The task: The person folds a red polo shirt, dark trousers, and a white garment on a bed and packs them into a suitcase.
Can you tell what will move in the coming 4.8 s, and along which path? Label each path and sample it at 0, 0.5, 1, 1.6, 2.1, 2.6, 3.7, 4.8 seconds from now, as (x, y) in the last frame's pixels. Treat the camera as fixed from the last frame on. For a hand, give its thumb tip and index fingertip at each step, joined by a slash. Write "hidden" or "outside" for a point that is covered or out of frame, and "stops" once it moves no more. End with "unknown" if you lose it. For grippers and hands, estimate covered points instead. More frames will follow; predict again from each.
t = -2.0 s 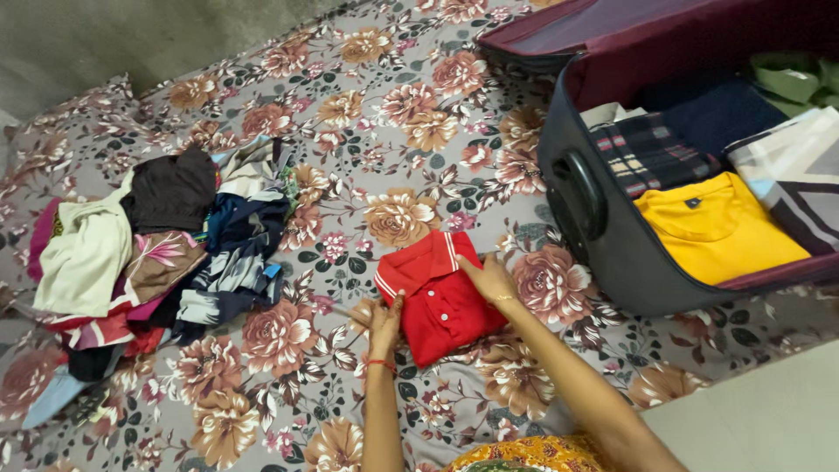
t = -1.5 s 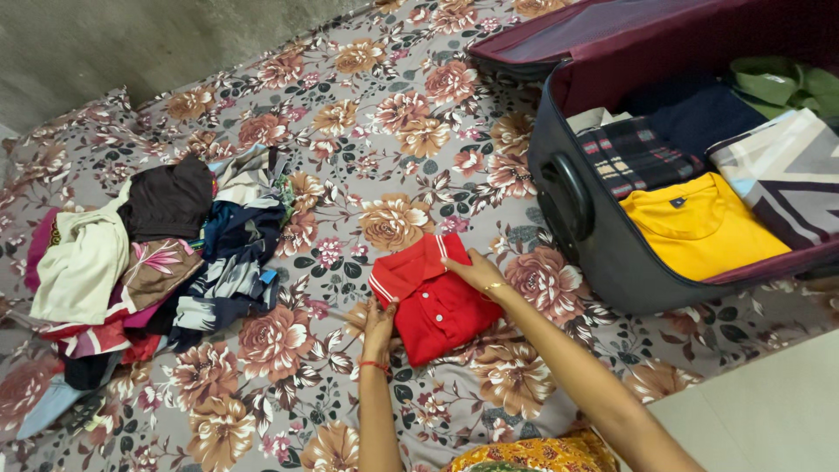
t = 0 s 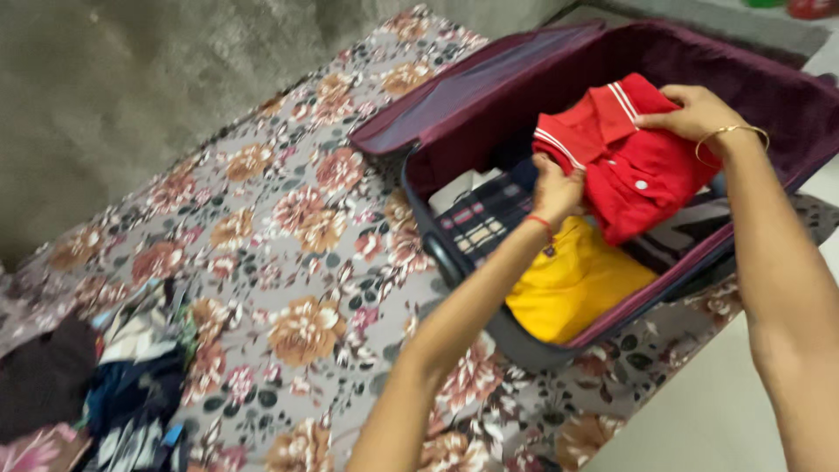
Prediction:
red polo shirt: (627, 155) (684, 139) (708, 121) (710, 141) (703, 147) (677, 159) hidden hidden
left hand: (583, 166)/(539, 151) (659, 162)/(646, 125) (680, 148)/(674, 136) (706, 176)/(711, 138) (689, 201)/(694, 165) (552, 158)/(536, 120) (166, 417)/(111, 413) (112, 435)/(66, 430)
right hand: (640, 122)/(648, 105) (689, 112)/(704, 91) (730, 97)/(736, 76) (722, 132)/(761, 120) (712, 122)/(737, 130) (664, 109)/(686, 93) (162, 413)/(154, 380) (91, 429)/(74, 410)

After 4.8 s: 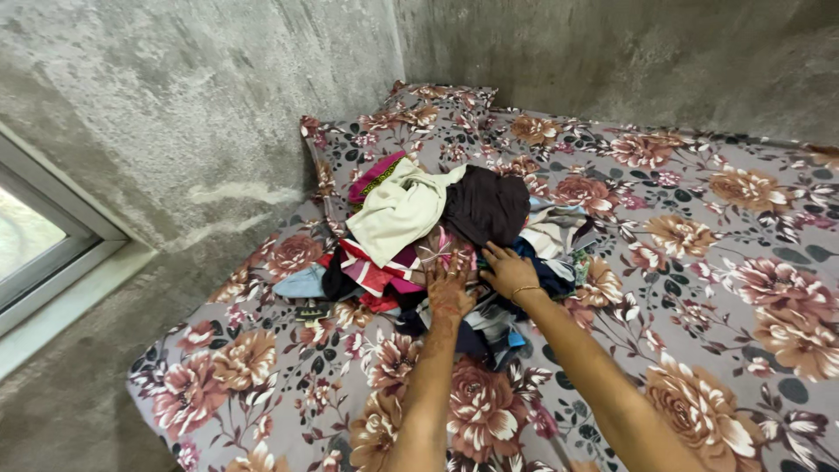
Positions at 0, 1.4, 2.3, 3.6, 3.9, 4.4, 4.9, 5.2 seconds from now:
dark brown trousers: (488, 206) (583, 354) (620, 463) (624, 456) (622, 455) (631, 458) (637, 442) (622, 430)
left hand: (482, 290)/(468, 255) (628, 446)/(568, 383) outside outside outside outside outside outside
right hand: (483, 275)/(485, 250) outside outside outside outside outside outside outside

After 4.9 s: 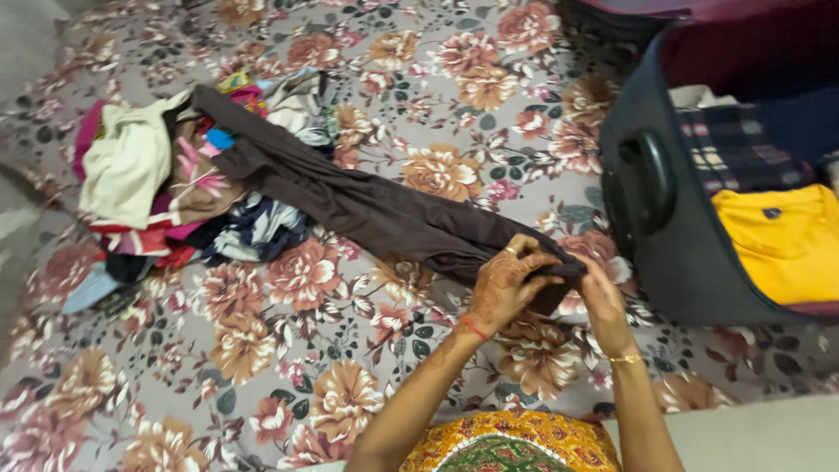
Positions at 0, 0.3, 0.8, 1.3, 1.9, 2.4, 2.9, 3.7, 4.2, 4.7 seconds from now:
dark brown trousers: (387, 216) (378, 217) (420, 239) (429, 241) (432, 249) (443, 253) (428, 264) (374, 337) (343, 168) (414, 245)
left hand: (553, 280)/(552, 259) (531, 289)/(532, 258) (389, 256)/(390, 239) (403, 259)/(403, 246) (406, 218)/(401, 211) (430, 221)/(426, 212) (402, 277)/(397, 267) (246, 360)/(246, 360) (237, 190)/(214, 185) (340, 321)/(344, 309)
right hand: (580, 280)/(571, 256) (560, 293)/(561, 266) (626, 313)/(626, 290) (642, 307)/(647, 289) (639, 318)/(642, 295) (634, 324)/(640, 299) (637, 315)/(641, 291) (610, 259)/(606, 233) (532, 136)/(529, 114) (580, 243)/(562, 230)

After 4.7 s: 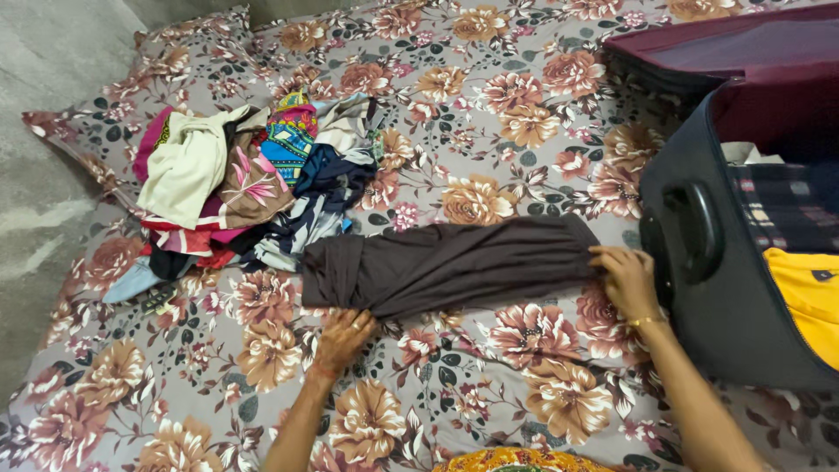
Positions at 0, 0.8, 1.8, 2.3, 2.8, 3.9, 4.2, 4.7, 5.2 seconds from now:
dark brown trousers: (446, 266) (464, 286) (463, 268) (454, 276) (454, 276) (454, 276) (454, 276) (452, 289) (453, 290)
left hand: (367, 334)/(373, 322) (461, 266)/(438, 265) (467, 200)/(461, 187) (504, 323)/(502, 298) (478, 321)/(479, 305) (469, 337)/(473, 306) (430, 336)/(445, 308) (430, 354)/(438, 329) (515, 276)/(506, 251)
right hand: (614, 278)/(596, 264) (510, 322)/(502, 283) (501, 319)/(499, 310) (545, 318)/(536, 298) (587, 307)/(576, 291) (582, 326)/(572, 292) (591, 320)/(573, 290) (600, 340)/(579, 309) (572, 256)/(578, 240)

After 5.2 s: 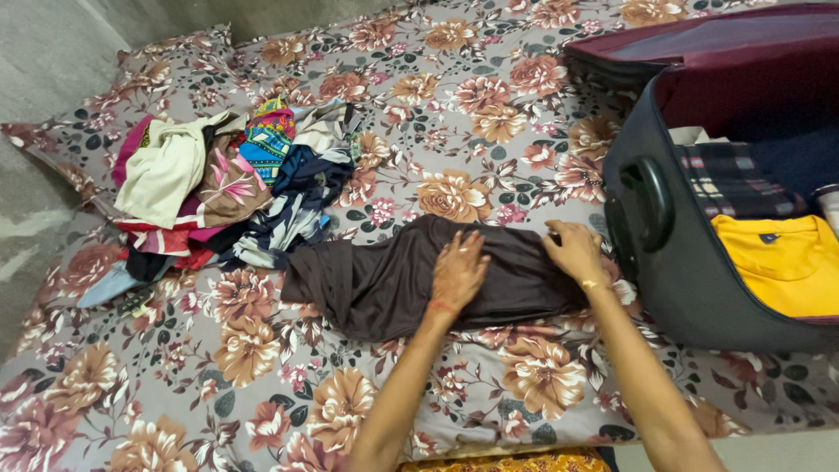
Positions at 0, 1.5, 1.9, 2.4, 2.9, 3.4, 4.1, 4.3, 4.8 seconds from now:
dark brown trousers: (433, 278) (450, 275) (439, 274) (450, 275) (434, 279) (400, 287) (395, 291) stops
left hand: (489, 258)/(481, 235) (475, 256)/(453, 227) (320, 303)/(307, 299) (319, 307)/(313, 298) (290, 291)/(296, 277) (191, 333)/(185, 314) (341, 327)/(339, 306) (331, 335)/(328, 325) (324, 315)/(271, 328)
right hand: (544, 239)/(549, 225) (559, 223)/(577, 224) (510, 247)/(516, 233) (313, 280)/(324, 235) (310, 298)/(291, 289) (361, 289)/(347, 270) (347, 285)/(345, 273) (345, 273)/(345, 267) (337, 262)/(336, 252)

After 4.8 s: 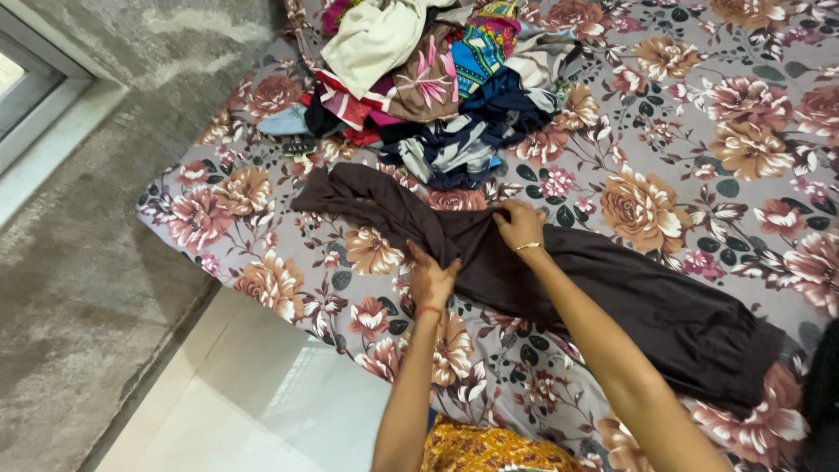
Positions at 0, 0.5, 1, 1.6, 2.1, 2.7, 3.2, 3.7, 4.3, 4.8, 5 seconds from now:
dark brown trousers: (531, 275) (520, 275) (514, 269) (522, 273) (557, 259) (580, 212) (535, 280) (546, 288) (546, 288) (537, 286) (536, 288)
left hand: (457, 259)/(405, 242) (428, 269)/(393, 259) (428, 267)/(389, 253) (423, 260)/(401, 238) (401, 189)/(402, 172) (413, 186)/(410, 158) (399, 289)/(395, 258) (574, 289)/(577, 262) (522, 255)/(521, 240) (403, 219)/(389, 199) (377, 204)/(373, 204)
right hand: (495, 216)/(498, 205) (496, 230)/(497, 211) (584, 355)/(586, 320) (685, 418)/(657, 351) outside/(824, 315) (833, 317)/(795, 278) (723, 407)/(705, 369) (663, 354)/(689, 315) (623, 330)/(661, 295) stops

